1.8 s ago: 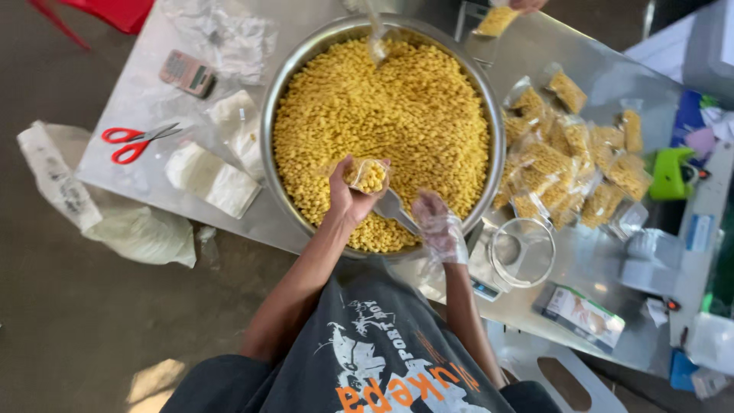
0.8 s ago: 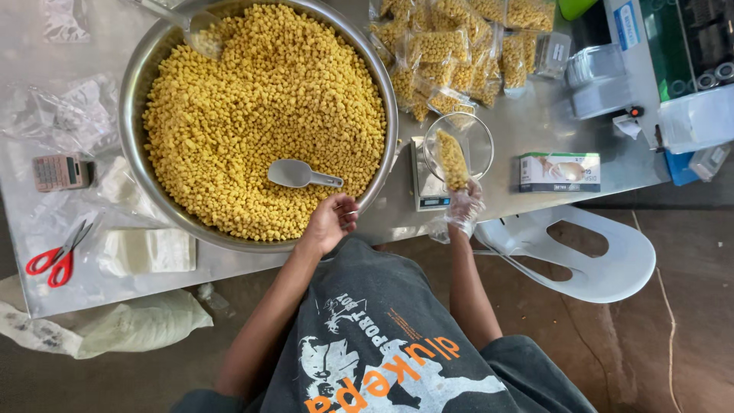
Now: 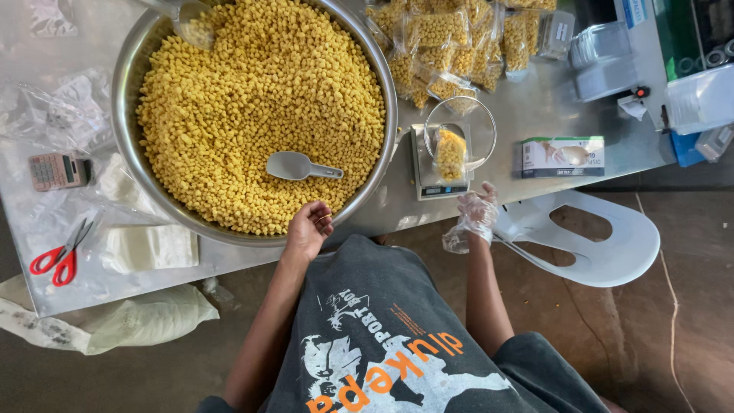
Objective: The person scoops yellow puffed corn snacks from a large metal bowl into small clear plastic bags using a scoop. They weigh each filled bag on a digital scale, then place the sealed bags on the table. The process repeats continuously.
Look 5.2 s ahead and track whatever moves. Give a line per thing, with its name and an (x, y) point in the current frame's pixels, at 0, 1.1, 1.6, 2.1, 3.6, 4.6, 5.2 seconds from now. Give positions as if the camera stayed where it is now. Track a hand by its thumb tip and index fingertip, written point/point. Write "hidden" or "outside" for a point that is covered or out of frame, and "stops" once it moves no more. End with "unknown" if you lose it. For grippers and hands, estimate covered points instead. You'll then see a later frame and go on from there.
small clear snack bag: (451, 155) (452, 157) (456, 157) (334, 164) (231, 187) (241, 182) (289, 195)
left hand: (315, 203)/(322, 207) (313, 203)/(319, 206) (315, 202)/(321, 206) (301, 159)/(326, 159) (203, 186)/(216, 177) (201, 189)/(223, 179) (260, 224)/(246, 199)
right hand: (467, 192)/(483, 182) (449, 173)/(465, 157) (465, 169)/(472, 159) (384, 166)/(378, 152) (273, 204)/(269, 169) (281, 185)/(273, 153) (306, 202)/(296, 171)

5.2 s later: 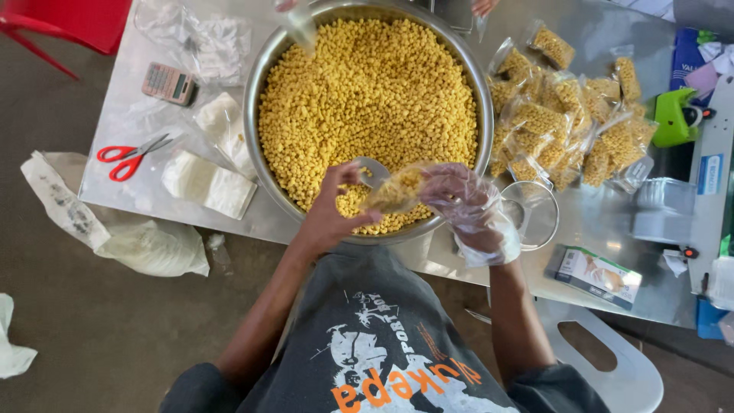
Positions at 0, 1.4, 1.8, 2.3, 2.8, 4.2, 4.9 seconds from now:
small clear snack bag: (398, 190) (432, 224) (433, 230) (433, 229) (434, 237) (417, 209) hidden
left hand: (377, 203)/(364, 178) (443, 224)/(442, 212) (443, 227)/(445, 215) (443, 224)/(447, 219) (448, 227)/(451, 222) (412, 178)/(404, 167) (253, 181)/(247, 169)
right hand: (426, 202)/(429, 173) (454, 221)/(465, 212) (455, 221)/(466, 214) (456, 226)/(464, 217) (458, 227)/(466, 217) (463, 211)/(467, 202) (471, 203)/(468, 204)

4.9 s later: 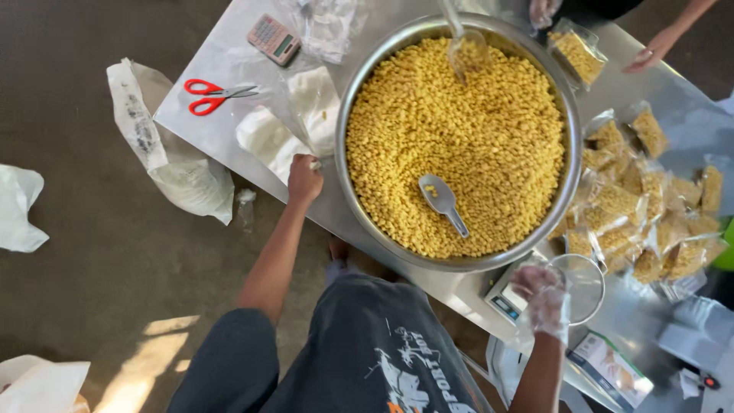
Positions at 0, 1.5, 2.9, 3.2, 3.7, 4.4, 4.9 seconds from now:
gray plastic scoop: (440, 200) (450, 214) (471, 233) (471, 233) (471, 233) (448, 198) (454, 208)
small clear snack bag: hidden (317, 118) (434, 248) (410, 217) (412, 169) (383, 153) (353, 169)
left hand: (315, 172)/(313, 158) (320, 133)/(326, 138) (430, 247)/(416, 252) (450, 259)/(431, 257) (445, 222)/(456, 194) (389, 138)/(388, 136) (352, 141)/(354, 145)
right hand: (533, 271)/(527, 270) (457, 258)/(453, 253) (431, 271)/(434, 256) (418, 276)/(416, 269) (418, 265)/(425, 228) (456, 216)/(460, 214) (463, 218)/(467, 222)

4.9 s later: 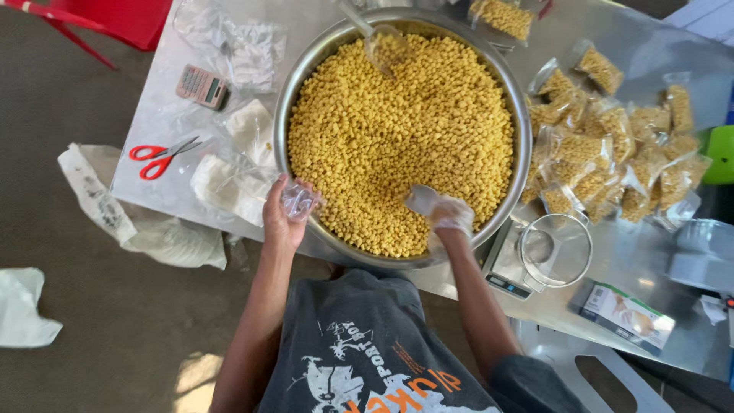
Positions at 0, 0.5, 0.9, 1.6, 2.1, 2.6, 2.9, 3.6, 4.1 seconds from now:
gray plastic scoop: (422, 201) (404, 184) (436, 200) (436, 193) (461, 215) (405, 191) (436, 205) (465, 204) (401, 213)
small clear snack bag: (296, 201) (317, 175) (366, 164) (389, 175) (366, 165) (340, 166) (354, 169) (378, 184) (371, 187)
left hand: (285, 176)/(291, 177) (319, 158)/(326, 159) (378, 144)/(374, 148) (366, 148)/(393, 156) (338, 138)/(371, 147) (324, 143)/(339, 152) (348, 149)/(348, 152) (347, 158)/(382, 160) (352, 162)/(378, 167)
right hand: (432, 209)/(437, 211) (415, 212)/(419, 197) (455, 234)/(459, 206) (452, 201)/(455, 193) (476, 216)/(483, 218) (420, 211)/(420, 199) (461, 231)/(459, 209) (478, 202)/(482, 208) (415, 210)/(410, 198)

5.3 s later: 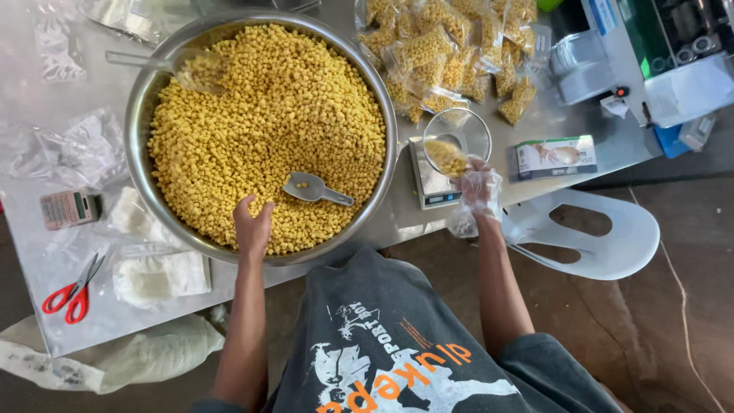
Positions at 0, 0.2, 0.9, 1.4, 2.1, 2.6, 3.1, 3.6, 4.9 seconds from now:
small clear snack bag: (447, 158) (453, 151) (443, 160) (443, 160) (448, 157) (329, 182) (267, 206) (242, 221) (280, 225)
left hand: (271, 200)/(253, 194) (273, 207)/(266, 204) (279, 217)/(279, 217) (309, 214)/(309, 214) (318, 220)/(318, 220) (310, 175)/(324, 172) (252, 204)/(260, 197) (224, 219)/(234, 211) (280, 227)/(277, 215)
right hand: (457, 167)/(459, 155) (456, 163)/(466, 146) (460, 199)/(471, 185) (458, 201)/(465, 185) (462, 171)/(467, 159) (389, 191)/(387, 165) (327, 196)/(309, 188) (301, 202)/(300, 191) (310, 227)/(302, 213)

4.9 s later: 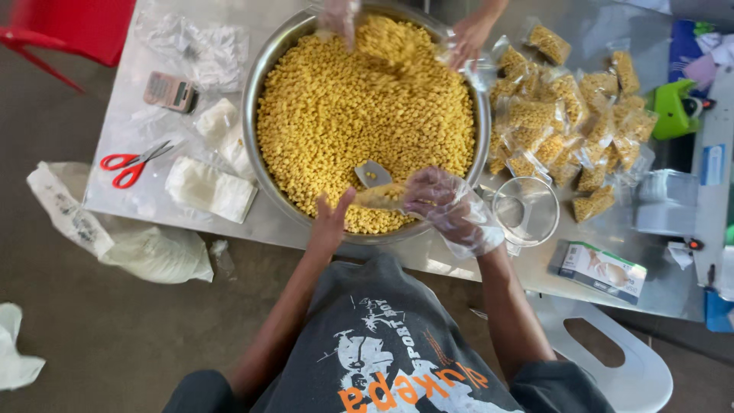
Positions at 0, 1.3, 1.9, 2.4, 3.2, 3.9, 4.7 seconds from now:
small clear snack bag: (381, 196) (434, 231) (441, 232) (423, 244) hidden hidden hidden
empty clear plastic bag: hidden hidden hidden hidden hidden (210, 159) (359, 196)
left hand: (364, 200)/(361, 190) (429, 238)/(431, 227) (428, 256)/(429, 246) (412, 247)/(416, 241) (253, 184)/(250, 184) (233, 162)/(228, 161) (354, 196)/(356, 200)
right hand: (405, 210)/(405, 196) (445, 233)/(457, 225) (444, 253)/(449, 247) (426, 254)/(430, 241) (530, 171)/(531, 169) (436, 201)/(439, 196) (376, 172)/(392, 162)

